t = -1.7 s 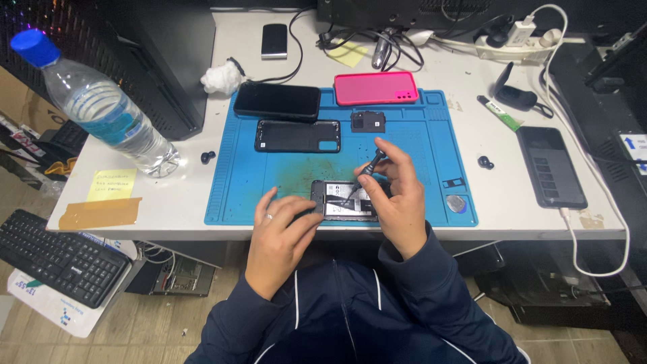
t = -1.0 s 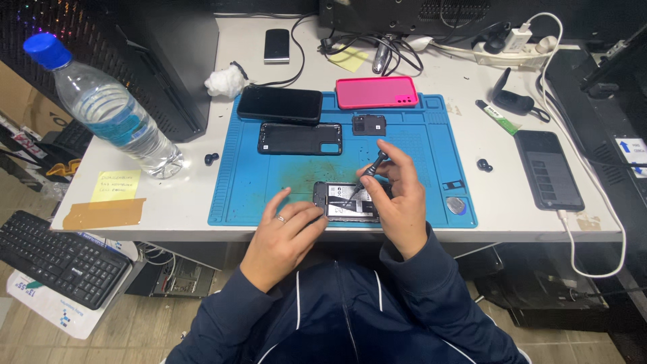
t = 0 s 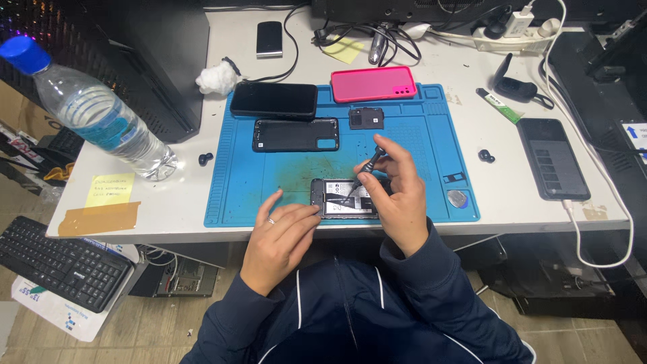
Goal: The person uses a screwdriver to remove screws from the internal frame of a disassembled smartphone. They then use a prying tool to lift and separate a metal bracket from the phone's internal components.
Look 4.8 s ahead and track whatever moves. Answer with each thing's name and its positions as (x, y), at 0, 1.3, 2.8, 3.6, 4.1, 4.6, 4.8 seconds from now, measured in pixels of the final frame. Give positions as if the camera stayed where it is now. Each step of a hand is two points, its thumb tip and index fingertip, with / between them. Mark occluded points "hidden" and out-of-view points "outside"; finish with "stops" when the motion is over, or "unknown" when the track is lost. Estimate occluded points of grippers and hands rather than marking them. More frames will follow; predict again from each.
precision screwdriver: (365, 172) (365, 172) (322, 169) (320, 170) (312, 171) (310, 177) (311, 171)
left hand: (316, 226)/(322, 221) (315, 226)/(321, 221) (316, 218)/(310, 167) (316, 218)/(310, 168) (316, 218)/(309, 170) (318, 219)/(304, 163) (318, 220)/(301, 157)
right hand: (361, 175)/(377, 138) (361, 175)/(376, 138) (322, 173)/(328, 134) (322, 174)/(324, 137) (316, 176)/(313, 139) (322, 173)/(308, 149) (308, 180)/(306, 147)

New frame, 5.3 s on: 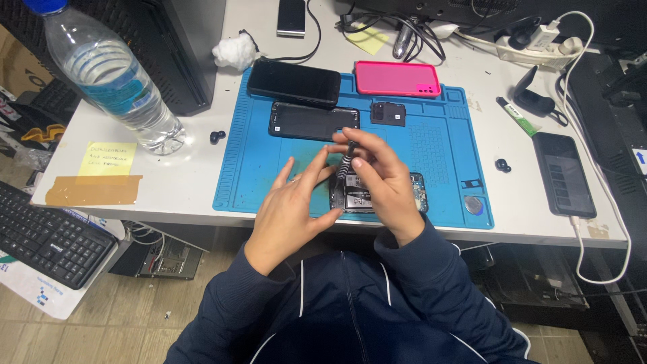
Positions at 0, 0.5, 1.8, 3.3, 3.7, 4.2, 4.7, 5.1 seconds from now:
right hand: (354, 158)/(349, 129) (349, 164)/(344, 133) (353, 166)/(348, 136) (351, 168)/(366, 124) (349, 178)/(360, 134) (347, 177)/(358, 134) (344, 187)/(348, 142) (347, 189)/(344, 156)

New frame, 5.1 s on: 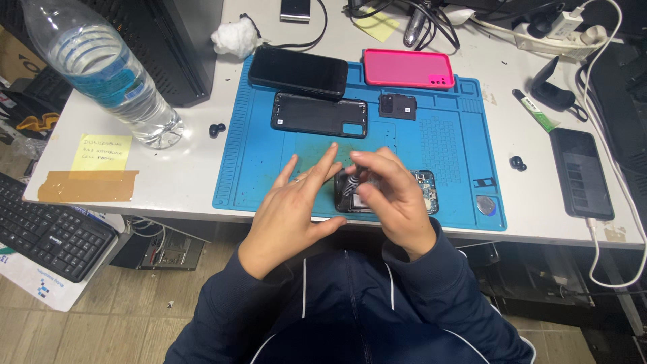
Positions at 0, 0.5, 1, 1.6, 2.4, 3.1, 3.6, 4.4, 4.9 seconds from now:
precision screwdriver: (352, 181) (353, 182) (356, 182) (354, 181) (364, 182) (383, 171) (378, 175) (373, 181) (367, 191)
left hand: (340, 226)/(337, 146) (340, 227)/(337, 146) (341, 226)/(337, 146) (341, 226)/(337, 146) (342, 228)/(338, 147) (346, 227)/(350, 202) (344, 225)/(346, 207) stops
right hand: (353, 191)/(351, 156) (359, 183)/(352, 157) (357, 187)/(355, 157) (358, 188)/(351, 159) (347, 194)/(348, 159) (385, 177)/(400, 134) (377, 182)/(388, 141) (372, 188)/(381, 148) (367, 198)/(370, 166)

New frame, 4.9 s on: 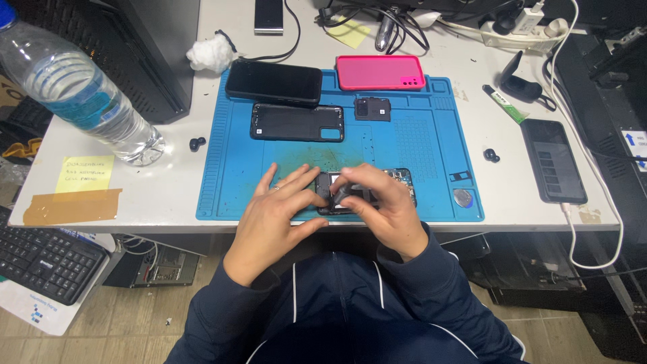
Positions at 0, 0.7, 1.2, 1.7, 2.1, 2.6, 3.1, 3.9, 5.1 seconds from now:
left hand: (326, 225)/(324, 208) (325, 226)/(322, 208) (324, 224)/(322, 207) (324, 224)/(321, 209) (324, 225)/(322, 209) (324, 226)/(322, 208) (324, 225)/(321, 207) (324, 225)/(321, 209) (326, 226)/(314, 171)
right hand: (344, 197)/(343, 167) (336, 198)/(326, 174) (355, 187)/(340, 163) (360, 185)/(345, 160) (356, 185)/(339, 160) (353, 188)/(341, 158) (334, 191)/(345, 145) (341, 198)/(340, 164) (344, 190)/(346, 164)

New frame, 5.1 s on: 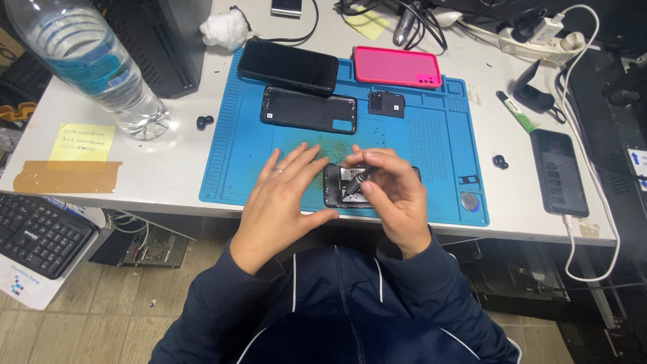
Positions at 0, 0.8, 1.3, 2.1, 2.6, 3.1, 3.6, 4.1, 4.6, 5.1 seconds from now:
precision screwdriver: (355, 182) (429, 168) (494, 160) (488, 165) (504, 157) (494, 158) (494, 160) stops
small black motherboard cover plate: (386, 103) (386, 103) (386, 103) (386, 103) (386, 103) (388, 104) (383, 105) (384, 159) (379, 186) (377, 185)
opened smartphone with exposed battery: (372, 186) (371, 186) (377, 187) (353, 185) (351, 186) stops
left hand: (334, 218)/(327, 161) (341, 215)/(336, 192) (339, 211)/(348, 160) (315, 207)/(321, 143) (321, 204)/(327, 157) (382, 108)/(377, 94) (377, 110)/(377, 88) (408, 139)/(421, 124) (404, 169)/(407, 164) (400, 168)/(402, 164)
right hand: (359, 182)/(365, 155) (424, 174)/(465, 143) (495, 162)/(539, 142) (489, 167)/(526, 142) (503, 159)/(539, 133) (494, 159)/(529, 132) (494, 160)/(524, 133) (491, 161)/(526, 133) (491, 160)/(523, 132) (488, 159)/(521, 132)

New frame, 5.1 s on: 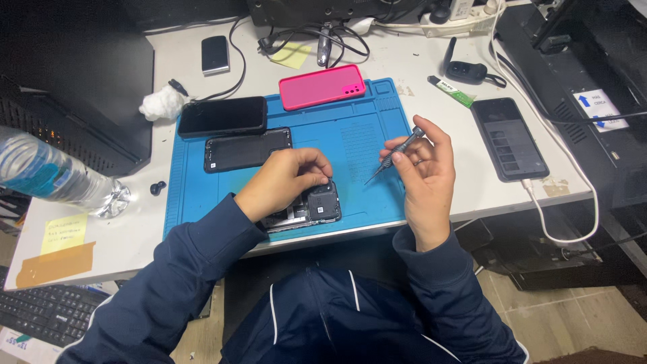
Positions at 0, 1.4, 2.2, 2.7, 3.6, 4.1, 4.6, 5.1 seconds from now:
precision screwdriver: (396, 154) (396, 155) (395, 155) (378, 163) (365, 168) stops
left hand: (328, 182)/(329, 177) (333, 198)/(333, 180) (330, 204)/(330, 184) (329, 211)/(325, 196) (321, 218)/(309, 176) (316, 220)/(316, 188) (306, 228)/(304, 196) (306, 227)/(305, 198)
right hand: (395, 154)/(417, 120) (396, 153)/(418, 118) (396, 153)/(418, 118) (368, 164)/(384, 158) (324, 215)/(317, 194) (325, 215)/(319, 194) (323, 215)/(315, 193) (317, 220)/(315, 195)

